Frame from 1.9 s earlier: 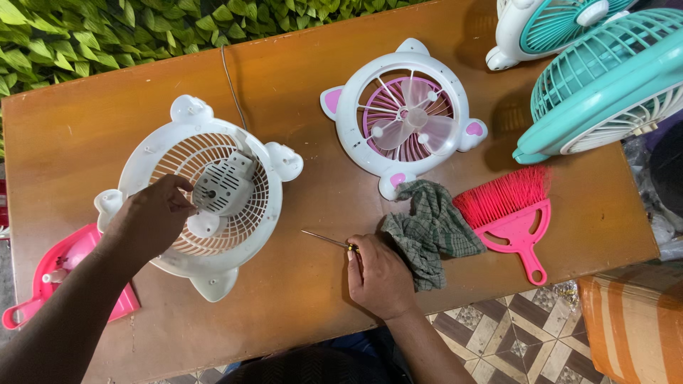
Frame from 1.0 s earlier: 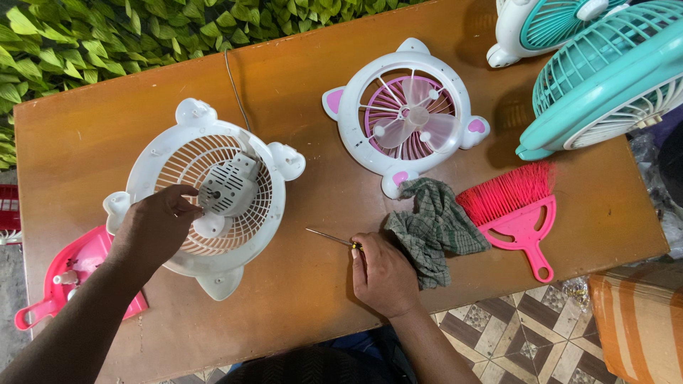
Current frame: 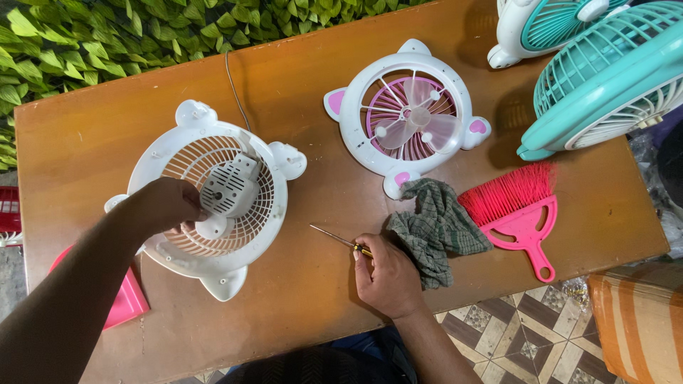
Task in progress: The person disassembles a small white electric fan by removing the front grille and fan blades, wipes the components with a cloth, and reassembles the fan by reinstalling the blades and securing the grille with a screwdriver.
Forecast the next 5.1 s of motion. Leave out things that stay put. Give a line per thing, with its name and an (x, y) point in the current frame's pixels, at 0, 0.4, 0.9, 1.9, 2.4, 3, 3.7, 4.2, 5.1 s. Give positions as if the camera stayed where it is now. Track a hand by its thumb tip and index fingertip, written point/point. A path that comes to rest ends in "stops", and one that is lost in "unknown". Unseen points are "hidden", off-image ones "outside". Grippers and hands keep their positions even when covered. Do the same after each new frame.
yellow-handled screwdriver: (350, 244) (368, 230) (193, 202) (183, 198) (188, 201) hidden hidden hidden hidden
left hand: (208, 218)/(200, 213) (185, 211)/(187, 205) (166, 255)/(175, 267) (188, 254)/(202, 273) (188, 253)/(202, 275) (185, 250)/(198, 278) (189, 246)/(200, 286) stops
right hand: (357, 253)/(359, 242) (374, 236)/(374, 228) (185, 207)/(188, 198) (181, 202)/(184, 196) (186, 205)/(187, 200) (168, 220)/(178, 218) (159, 214)/(164, 199) (153, 219)/(156, 214) (169, 219)/(170, 201)

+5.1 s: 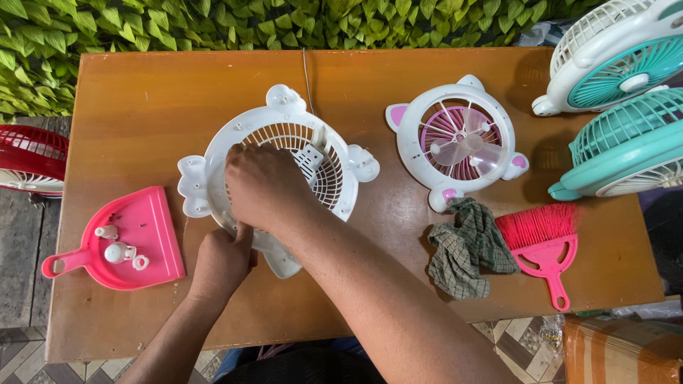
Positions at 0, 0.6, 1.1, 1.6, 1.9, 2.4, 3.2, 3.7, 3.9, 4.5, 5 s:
yellow-handled screwdriver: hidden hidden (395, 192) (401, 233) (397, 234) (395, 235) (392, 235) (388, 236) stops
left hand: (249, 216)/(250, 259) (245, 217)/(249, 257) (153, 233)/(152, 234) (97, 220)/(102, 225) (94, 222)/(103, 227) (102, 220)/(100, 221) (109, 226)/(101, 223) (86, 242)/(83, 238) (92, 236)/(88, 230) (250, 215)/(247, 212) (269, 209)/(264, 208)
right hand: (246, 187)/(250, 170) (250, 175)/(250, 169) (412, 190)/(405, 180) (419, 236)/(412, 228) (413, 236)/(405, 227) (411, 236)/(402, 228) (408, 233)/(399, 227) (402, 235)/(394, 230) (402, 236)/(393, 230) (397, 237)/(389, 229) (395, 237)/(390, 229)

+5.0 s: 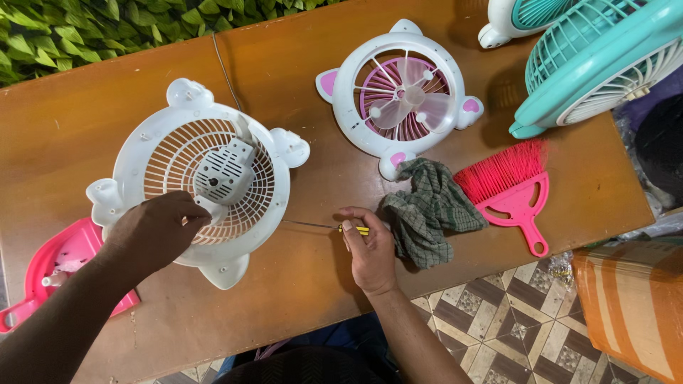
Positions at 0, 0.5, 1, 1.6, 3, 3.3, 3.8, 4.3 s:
yellow-handled screwdriver: (335, 227) (333, 227) (351, 220) (221, 206) (234, 220) (220, 217) hidden hidden
left hand: (207, 220)/(204, 220) (206, 219)/(204, 217) (187, 209)/(181, 209) (157, 254)/(189, 264) (160, 253)/(195, 266) (161, 253)/(196, 264) (168, 253)/(195, 268) (173, 254)/(195, 270)
right hand: (343, 224)/(338, 216) (342, 226)/(337, 215) (363, 220)/(356, 216) (214, 210)/(217, 205) (232, 230)/(231, 218) (227, 238)/(224, 227) (179, 217)/(189, 216) (182, 222)/(183, 205)

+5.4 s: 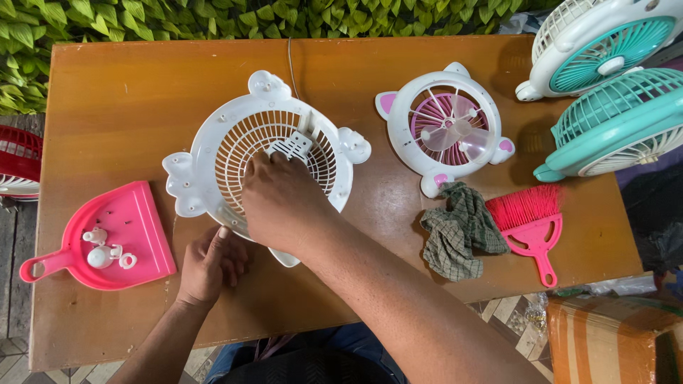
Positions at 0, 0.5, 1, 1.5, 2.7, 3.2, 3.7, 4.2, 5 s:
yellow-handled screwdriver: hidden hidden hidden hidden (348, 188) (378, 227) (376, 213) stops
translucent three-blade fan propeller: (461, 129) (461, 129) (461, 129) (461, 129) (461, 129) (461, 129) (461, 129) (437, 115) (405, 145)
left hand: (225, 226)/(240, 244) (224, 225)/(238, 243) (223, 224)/(238, 242) (223, 224)/(239, 238) (216, 221)/(235, 242) (209, 219)/(234, 245) (214, 228)/(234, 240) (219, 278)/(227, 273) (254, 280)/(264, 272)
right hand: (251, 194)/(255, 176) (254, 196)/(247, 163) (244, 200)/(254, 187) (248, 191)/(254, 182) (358, 194)/(352, 176) (380, 241)/(386, 232) (417, 206)/(429, 195) (436, 143)/(450, 109) (415, 168)/(417, 143)

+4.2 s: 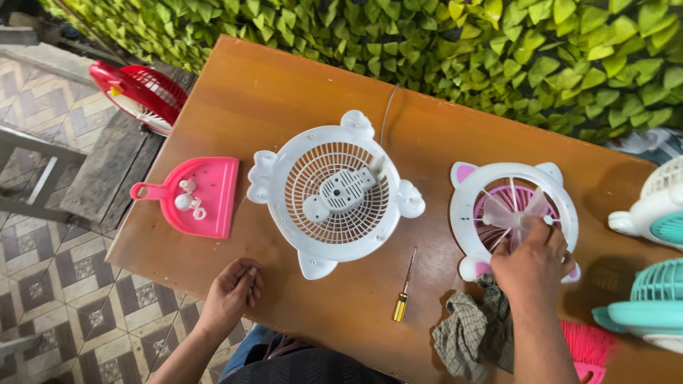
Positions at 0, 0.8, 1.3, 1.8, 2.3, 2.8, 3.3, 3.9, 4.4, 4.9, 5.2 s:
translucent three-blade fan propeller: (518, 221) (465, 251) (413, 298) (409, 279) (420, 309) (404, 318) (406, 315) (360, 299) (360, 322) (376, 333) (369, 324)
green checked cloth: (473, 331) (473, 331) (473, 331) (468, 340) (451, 316) (491, 281) (425, 286) (409, 317) (388, 326) (407, 357) (414, 321)
left hand: (252, 272)/(260, 270) (274, 300)/(286, 295) (381, 279)/(380, 281) (383, 285)/(384, 266) (398, 318)/(396, 285) (392, 315)/(392, 321) (398, 331)/(374, 295) (353, 296)/(352, 302) (360, 336)/(363, 325) (369, 333)/(367, 317) (358, 319)/(352, 286)
right hand: (505, 244)/(536, 218) (467, 270)/(479, 247) (488, 320)/(494, 302) (455, 356)/(487, 329) (424, 319)/(429, 287) (472, 279)/(459, 258) (399, 296)/(394, 282) (403, 297)/(392, 281) (375, 334)/(381, 299) (414, 294)/(381, 294) (392, 314)/(386, 298)

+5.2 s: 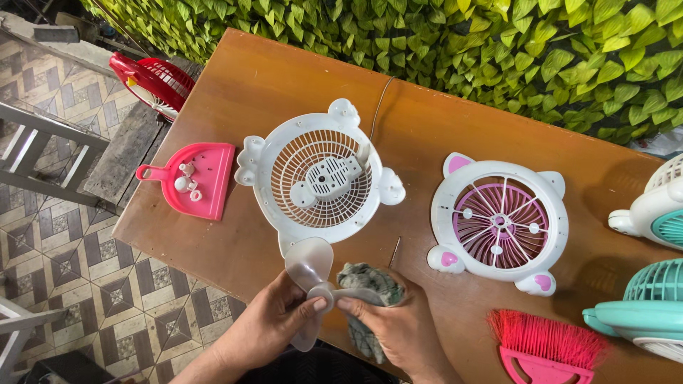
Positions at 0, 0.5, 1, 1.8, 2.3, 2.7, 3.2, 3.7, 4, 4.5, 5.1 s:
translucent three-blade fan propeller: (320, 298) (298, 282) (316, 265) (264, 271) (294, 301) (269, 263) (266, 265) (313, 275) (309, 278) (342, 185) (322, 181)
green checked cloth: (368, 299) (331, 270) (332, 305) (302, 307) (340, 309) (329, 252) (431, 271) (458, 303) stops
left hand: (319, 296)/(319, 266) (305, 286)/(315, 280) (308, 276)/(317, 249) (234, 254)/(255, 252) (237, 272)/(276, 265) (275, 258)/(293, 285) (255, 251)/(277, 275) (318, 267)/(319, 287) (308, 269)/(306, 287) (239, 237)/(253, 250) (248, 243)/(257, 263)
right hand: (352, 293)/(352, 279) (325, 295)/(331, 256) (320, 289)/(318, 267) (308, 283)/(302, 261) (312, 329)/(320, 317) (317, 287)/(337, 245) (424, 294)/(440, 264) (346, 299)/(365, 257) (307, 309)/(323, 271) (337, 202)/(346, 170) (320, 193)/(320, 167)

